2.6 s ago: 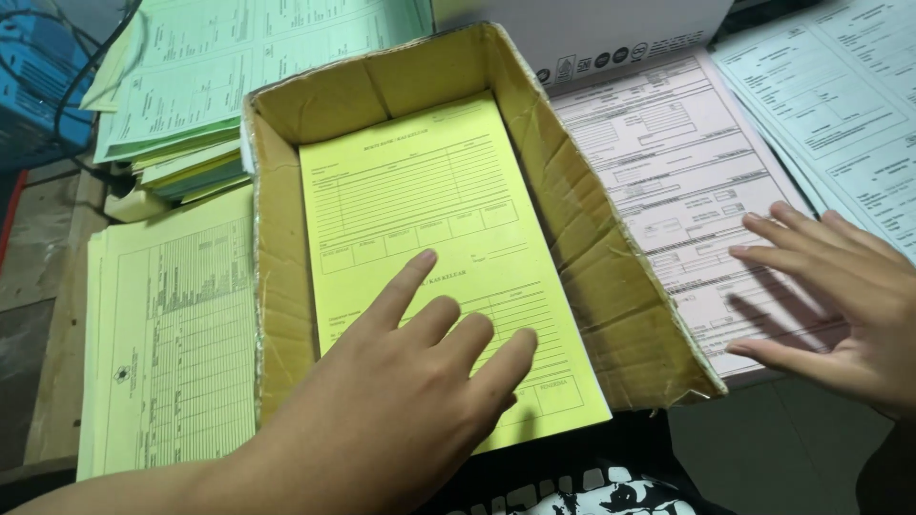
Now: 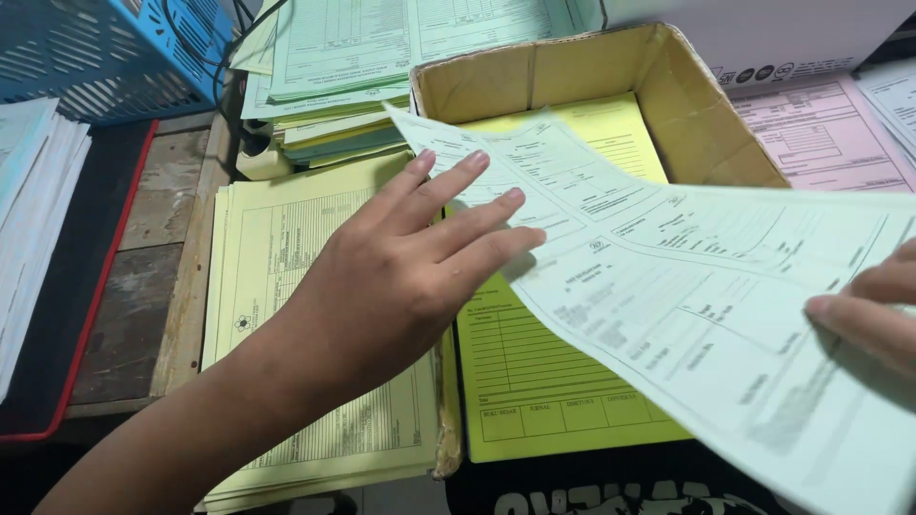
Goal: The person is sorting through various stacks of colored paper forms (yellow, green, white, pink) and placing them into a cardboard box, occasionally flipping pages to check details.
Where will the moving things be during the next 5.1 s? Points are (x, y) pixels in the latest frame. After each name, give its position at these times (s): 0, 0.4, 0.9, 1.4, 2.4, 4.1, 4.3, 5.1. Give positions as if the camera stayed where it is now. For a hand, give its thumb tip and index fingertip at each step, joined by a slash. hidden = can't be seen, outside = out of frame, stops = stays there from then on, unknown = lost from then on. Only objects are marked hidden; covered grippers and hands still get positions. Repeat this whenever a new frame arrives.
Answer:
green four-panel form: (651, 265) (811, 240) (728, 248) (698, 227) (760, 191) stops
white four-panel form: (895, 100) (895, 100) (895, 100) (895, 100) (895, 100) outside outside outside
left hand: (491, 260)/(531, 245) outside/(889, 368) (694, 384)/(690, 404) (679, 386)/(665, 400) outside outside outside outside
right hand: (869, 343)/(836, 293) outside/(912, 317) outside/(881, 377) (873, 429)/(832, 363) outside outside outside outside

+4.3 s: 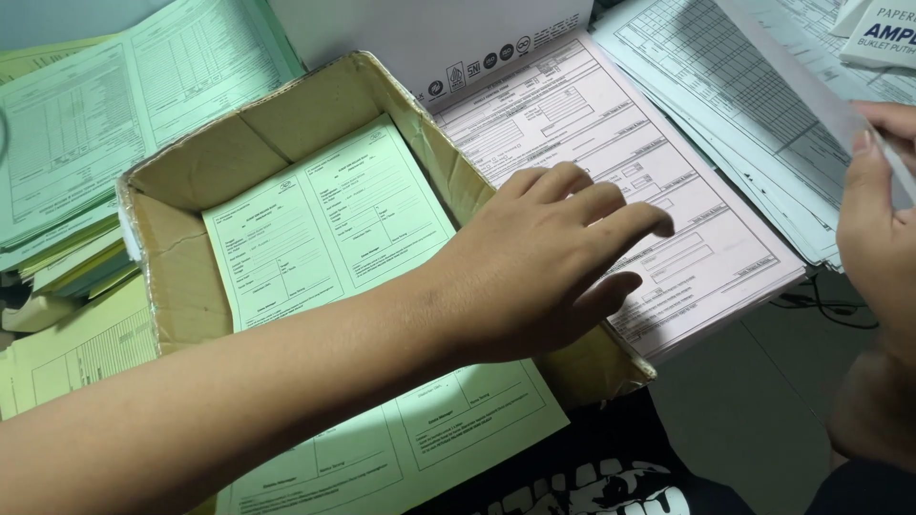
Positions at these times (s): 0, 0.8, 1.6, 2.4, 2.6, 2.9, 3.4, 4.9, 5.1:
white four-panel form: (809, 93) (430, 258) (256, 399) (307, 360) (309, 365) (316, 333) (317, 319) stops
left hand: (637, 285)/(664, 227) (322, 330)/(312, 338) outside outside outside outside outside outside outside/(118, 411)
right hand: (858, 138)/(842, 118) (591, 350)/(536, 273) outside outside/(309, 502) outside outside/(284, 509) (403, 426)/(328, 287) (501, 462)/(459, 266) (520, 422)/(467, 323)

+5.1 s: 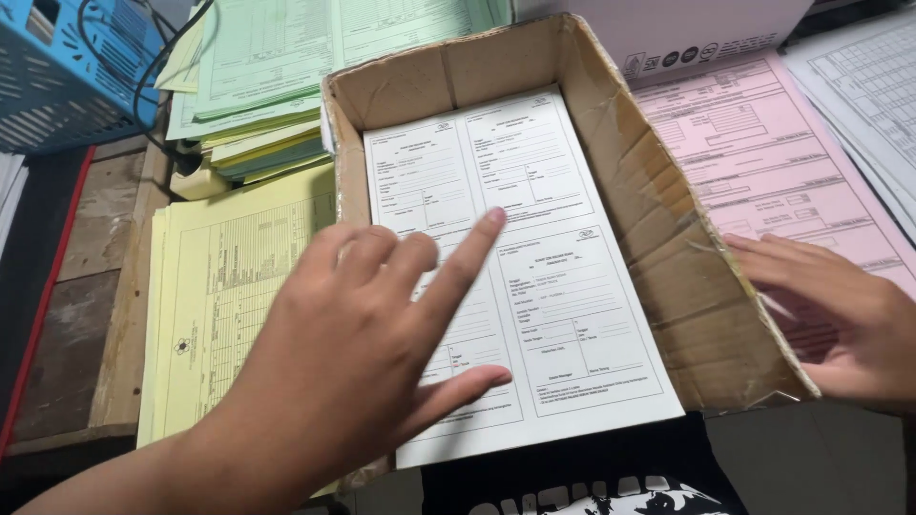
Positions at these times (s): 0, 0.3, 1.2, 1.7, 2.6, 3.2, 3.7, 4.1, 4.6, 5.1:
pink printed form: (766, 186) (766, 186) (789, 155) (806, 147) (488, 212) (476, 267) (485, 273) stops
yellow form with flower logo: (236, 322) (236, 322) (236, 322) (236, 322) (236, 322) (236, 322) (236, 322) (309, 224) (397, 197) (480, 204)
left hand: (510, 378)/(495, 215) (665, 398)/(801, 269) (841, 216)/(840, 193) (855, 190)/(806, 211) (333, 304)/(357, 261) (315, 442)/(284, 352) (373, 395)/(332, 313) (301, 384)/(286, 313) (349, 367)/(343, 310) (408, 287)/(430, 312)
right hand: (757, 374)/(736, 260) (737, 368)/(719, 257) (849, 284)/(866, 272) (908, 275)/(914, 254) (642, 357)/(598, 308) (594, 438)/(526, 370) (435, 318)/(354, 276) (383, 212)/(283, 149) unknown

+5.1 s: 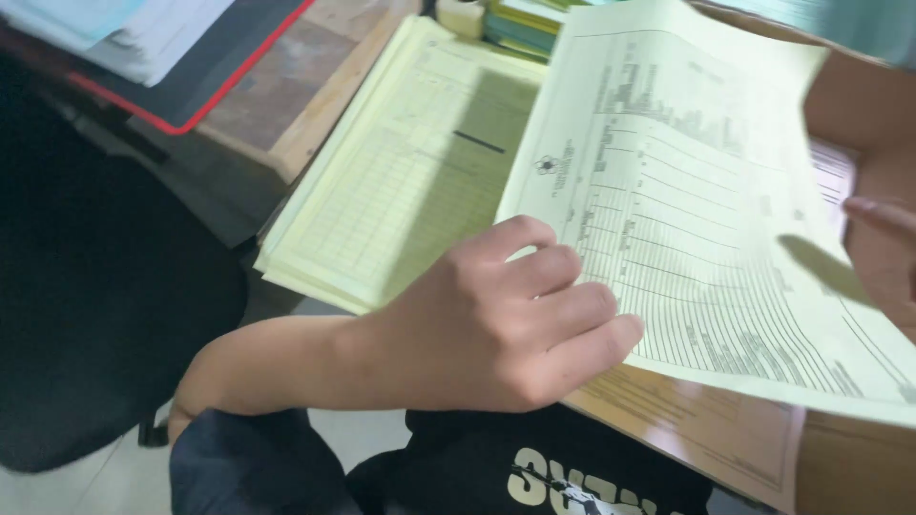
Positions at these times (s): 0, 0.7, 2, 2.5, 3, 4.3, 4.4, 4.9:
yellow form with flower logo: (680, 222) (591, 250) (642, 298) (642, 298) (642, 298) (642, 298) (642, 298) hidden
green two-table form: hidden hidden outside outside outside (549, 266) (547, 254) (543, 226)
left hand: (606, 280)/(615, 319) (486, 349)/(470, 379) (536, 13)/(537, 18) outside outside (473, 459)/(590, 329) (473, 440)/(586, 315) (476, 414)/(554, 307)
right hand: outside/(873, 224) (724, 404)/(693, 326) (645, 152)/(665, 22) (643, 141)/(668, 11) (641, 148)/(666, 7) (634, 512)/(606, 347) (608, 500)/(588, 345) (624, 465)/(627, 339)

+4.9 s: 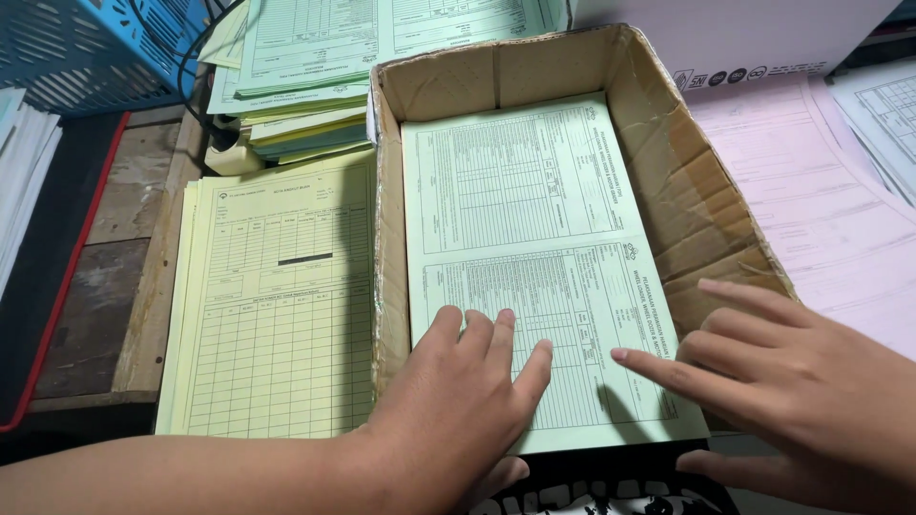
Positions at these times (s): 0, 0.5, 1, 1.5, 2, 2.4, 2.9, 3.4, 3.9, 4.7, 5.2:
green two-table form: (522, 255) (539, 219) stops
white grid form: (884, 114) (884, 114) (884, 114) (884, 114) outside outside outside outside outside outside outside
left hand: (520, 471)/(544, 340) (629, 452)/(676, 337) outside outside outside outside outside outside outside outside outside
right hand: (673, 467)/(613, 348) outside/(825, 338) outside outside outside outside outside outside outside outside outside

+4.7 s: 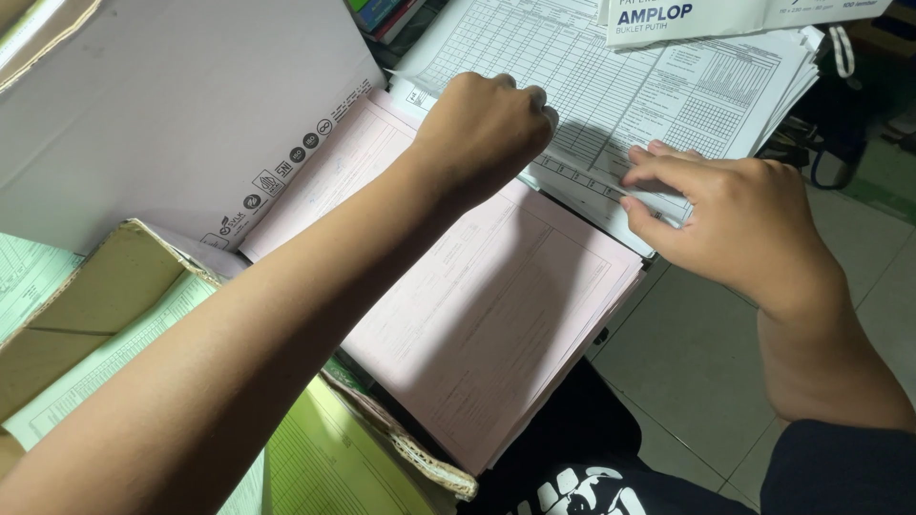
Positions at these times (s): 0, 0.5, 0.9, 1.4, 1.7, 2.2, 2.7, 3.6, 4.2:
white grid form: (601, 100) (528, 138) (284, 400) outside outside outside outside stops
green two-table form: (29, 279) (29, 279) (29, 279) (29, 279) (29, 279) (29, 279) (29, 279) (29, 279) (98, 245)
left hand: (499, 122)/(512, 137) (421, 162)/(405, 164) (36, 514)/outside outside outside outside outside outside outside
right hand: (638, 198)/(634, 184) (629, 264)/(644, 222) outside/(407, 403) outside outside outside outside outside outside

